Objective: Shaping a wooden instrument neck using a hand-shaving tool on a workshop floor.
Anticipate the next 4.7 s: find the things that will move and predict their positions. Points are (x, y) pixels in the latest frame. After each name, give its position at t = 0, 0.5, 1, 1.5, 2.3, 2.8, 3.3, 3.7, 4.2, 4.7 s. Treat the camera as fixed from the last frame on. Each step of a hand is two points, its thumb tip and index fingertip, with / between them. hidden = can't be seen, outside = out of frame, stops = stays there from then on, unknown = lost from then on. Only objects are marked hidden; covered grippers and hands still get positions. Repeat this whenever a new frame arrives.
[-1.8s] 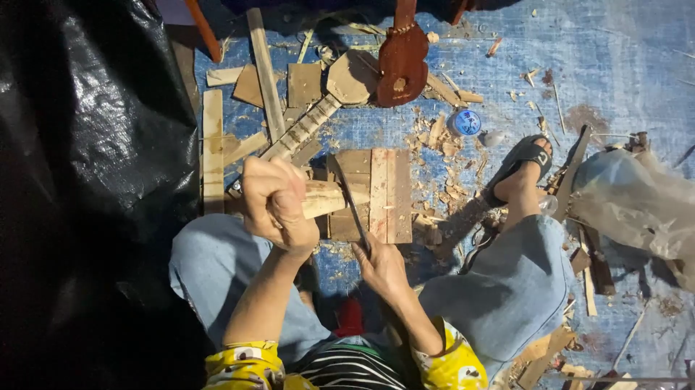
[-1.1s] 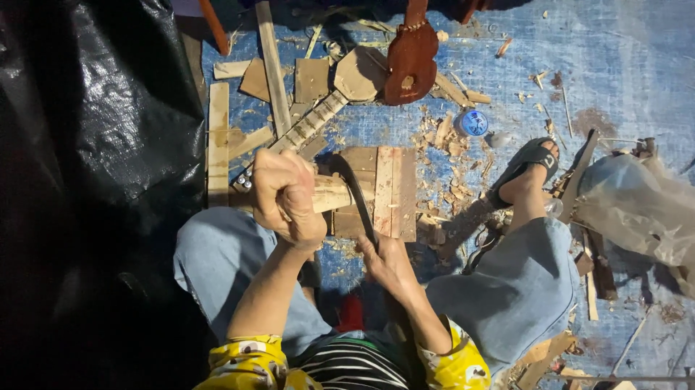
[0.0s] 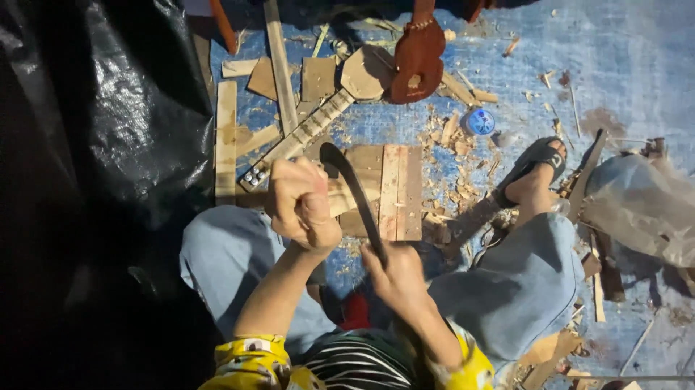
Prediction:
long pale wooden neck plank: (337, 196) (341, 195) (342, 202) (352, 202) (350, 203) (344, 206) (344, 211) (348, 205) (342, 206) (339, 204)
dark hooked billhook knife: (370, 227) (390, 245) (364, 228) (378, 216) (378, 226) (365, 244) (381, 248) (363, 233) (374, 228) (373, 235)
left hand: (312, 178)/(324, 195) (317, 186)/(321, 192) (323, 180)/(330, 197) (304, 181)/(316, 215) (329, 191)/(341, 199) (321, 204)/(324, 218) (319, 232)/(323, 227) (326, 226)/(335, 222) (316, 202)/(323, 219) (312, 191)/(319, 212)
right hand: (359, 251)/(374, 273) (383, 281)/(376, 277) (359, 252)/(368, 258) (376, 240)/(385, 246) (375, 248)/(382, 253) (371, 278)/(366, 277) (373, 281)/(381, 294) (358, 264)/(367, 271) (369, 248)/(375, 253) (360, 250)/(372, 266)

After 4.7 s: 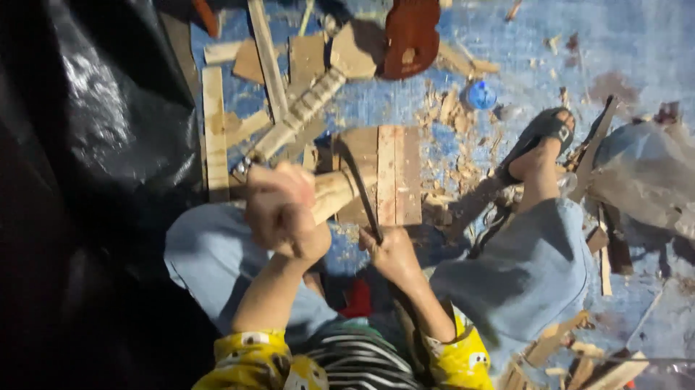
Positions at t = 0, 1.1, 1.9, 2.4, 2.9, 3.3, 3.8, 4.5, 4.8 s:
long pale wooden neck plank: (326, 195) (314, 206) (318, 202) (316, 202) (320, 208) (283, 159) (290, 130) (338, 192) (338, 179)
dark hooked billhook knife: (371, 219) (362, 225) (363, 230) (362, 222) (373, 216) (424, 202) (437, 202) (393, 203) (370, 216)
left hand: (295, 183)/(306, 204) (276, 210)/(284, 222) (282, 215)/(287, 220) (285, 223)/(288, 221) (292, 230)/(293, 222) (326, 150)/(269, 128) (262, 98)/(285, 94) (302, 121)/(353, 128) (318, 120)/(358, 132)
right hand: (358, 235)/(371, 249) (343, 237)/(364, 258) (356, 260)/(366, 273) (361, 251)/(366, 263) (380, 234)/(383, 239) (415, 212)/(408, 228) (427, 209)/(426, 227) (393, 220)/(402, 225) (377, 233)/(390, 224)

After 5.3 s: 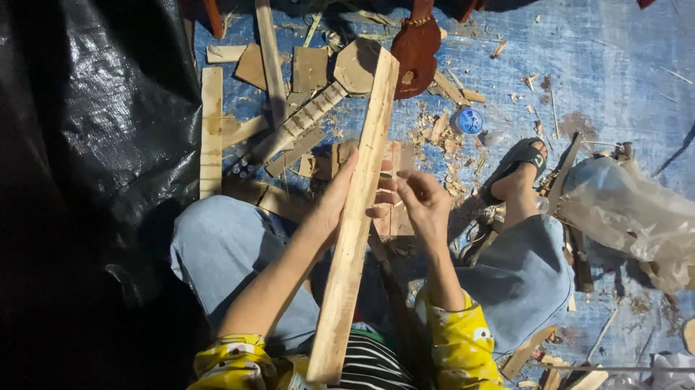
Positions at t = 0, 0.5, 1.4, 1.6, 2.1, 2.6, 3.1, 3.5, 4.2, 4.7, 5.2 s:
long pale wooden neck plank: (358, 206) (365, 213) (385, 223) (385, 219) (399, 194) (347, 183) (297, 175) (324, 178) (333, 174) (341, 160) (345, 163)
dark hooked billhook knife: (378, 246) (378, 246) (378, 246) (378, 246) (378, 246) (391, 237) (400, 217) (433, 202) (432, 205) (411, 213) (422, 205)
left hand: (353, 146)/(390, 163) (366, 155)/(389, 175) (410, 175)/(417, 190) (380, 167)/(397, 173) (404, 217)/(391, 145) (291, 179)/(306, 175) (229, 162)/(239, 165) (286, 165)/(231, 152) (287, 142)/(297, 158) (300, 121)/(308, 143) (301, 121)/(317, 152)
right hand: (398, 184)/(400, 176) (380, 182)/(386, 176) (412, 179)/(406, 182) (439, 173)/(429, 171) (428, 195)/(416, 196) (365, 224)/(380, 208) (387, 237)/(392, 222) (367, 218)/(368, 224) (366, 238)/(365, 237) (368, 261)/(362, 247) (360, 239)/(360, 240)

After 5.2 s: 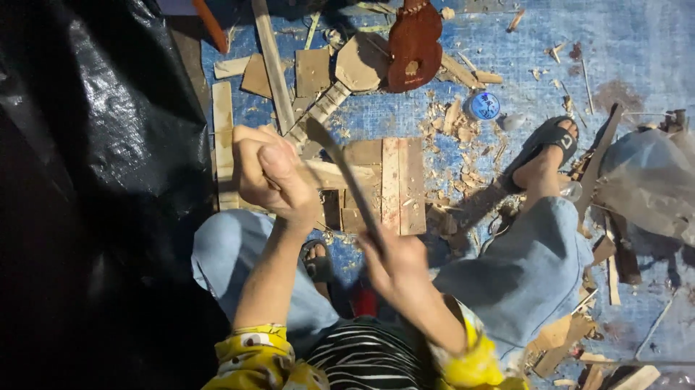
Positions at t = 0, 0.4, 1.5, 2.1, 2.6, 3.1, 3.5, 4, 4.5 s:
long pale wooden neck plank: (316, 174) (312, 178) (301, 188) (300, 184) (294, 191) (299, 192) (297, 189) (292, 188) (316, 199)
dark hooked billhook knife: (367, 217) (348, 215) (351, 210) (335, 219) (342, 217) (340, 217) (341, 214) (357, 199) (396, 202)
left hand: (262, 141)/(291, 166) (264, 149)/(294, 165) (263, 170)/(286, 181) (254, 166)/(278, 179) (249, 175)/(279, 183) (252, 175)/(279, 185) (250, 170)/(278, 185) (243, 160)/(267, 180) (238, 257)/(268, 259)
right hand: (358, 242)/(359, 243) (349, 244)/(352, 242) (363, 238)/(361, 242) (352, 244)/(352, 243) (358, 234)/(364, 237) (353, 235)/(360, 241) (356, 233)/(358, 241) (364, 214)/(361, 228) (402, 213)/(393, 226)

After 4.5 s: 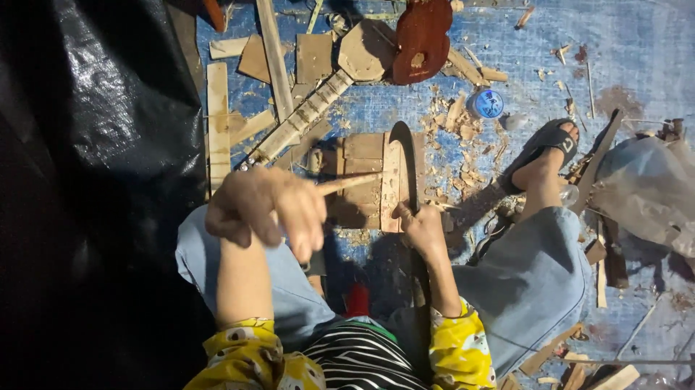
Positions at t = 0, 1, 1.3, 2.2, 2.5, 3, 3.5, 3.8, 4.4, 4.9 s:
long pale wooden neck plank: (328, 187) (304, 186) (301, 183) (300, 186) (309, 184) (307, 183) (301, 179) (299, 181) (304, 183) (305, 176)
dark hooked billhook knife: (413, 195) (379, 201) (376, 198) (349, 202) (347, 195) (352, 201) (349, 202) (364, 203) (355, 206) (349, 219)
left hand: (244, 245)/(276, 249) (262, 168)/(263, 187) (259, 158)/(269, 178) (244, 161)/(272, 181) (249, 161)/(283, 185) (233, 162)/(268, 185) (236, 158)/(271, 180) (228, 158)/(266, 179) (253, 159)/(270, 190) (248, 158)/(276, 183)
right hand: (403, 205)/(392, 217) (371, 214)/(372, 227) (366, 213)/(368, 224) (342, 218)/(347, 224) (343, 220)/(347, 228) (339, 219)/(347, 230) (347, 226)/(350, 230) (368, 224)/(372, 227) (345, 230)/(355, 238) (347, 250)/(350, 251)

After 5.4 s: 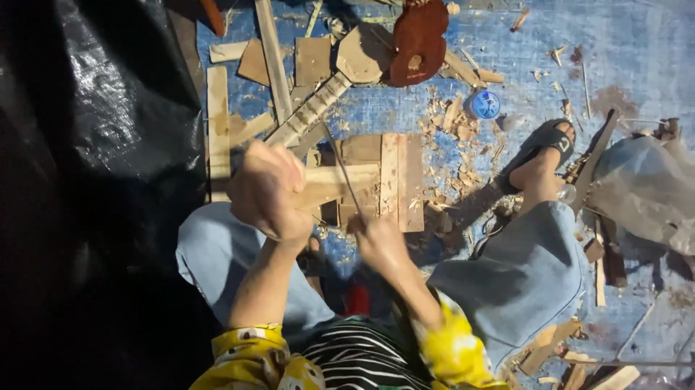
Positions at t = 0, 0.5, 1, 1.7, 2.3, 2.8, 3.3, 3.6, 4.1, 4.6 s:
long pale wooden neck plank: (315, 184) (315, 186) (314, 185) (322, 176) (314, 174) (308, 172) (280, 158) (284, 158) (311, 141) (319, 106)
dark hooked billhook knife: (356, 204) (373, 200) (360, 203) (364, 191) (379, 190) (376, 201) (399, 189) (397, 192) (400, 209) (413, 177)
left hand: (273, 164)/(291, 190) (273, 166)/(295, 188) (259, 166)/(290, 189) (265, 145)/(300, 172) (251, 142)/(280, 171) (247, 142)/(276, 167) (192, 154)/(254, 140) (232, 158)/(250, 95) (324, 117)/(267, 88) (317, 62)/(281, 31)
right hand: (354, 229)/(354, 234) (375, 222)/(375, 222) (351, 226)/(360, 232) (356, 216)/(363, 215) (368, 206)/(368, 219) (363, 213)/(366, 223) (391, 207)/(387, 210) (386, 209)/(397, 217) (401, 237)/(405, 231) (408, 216)/(414, 197)

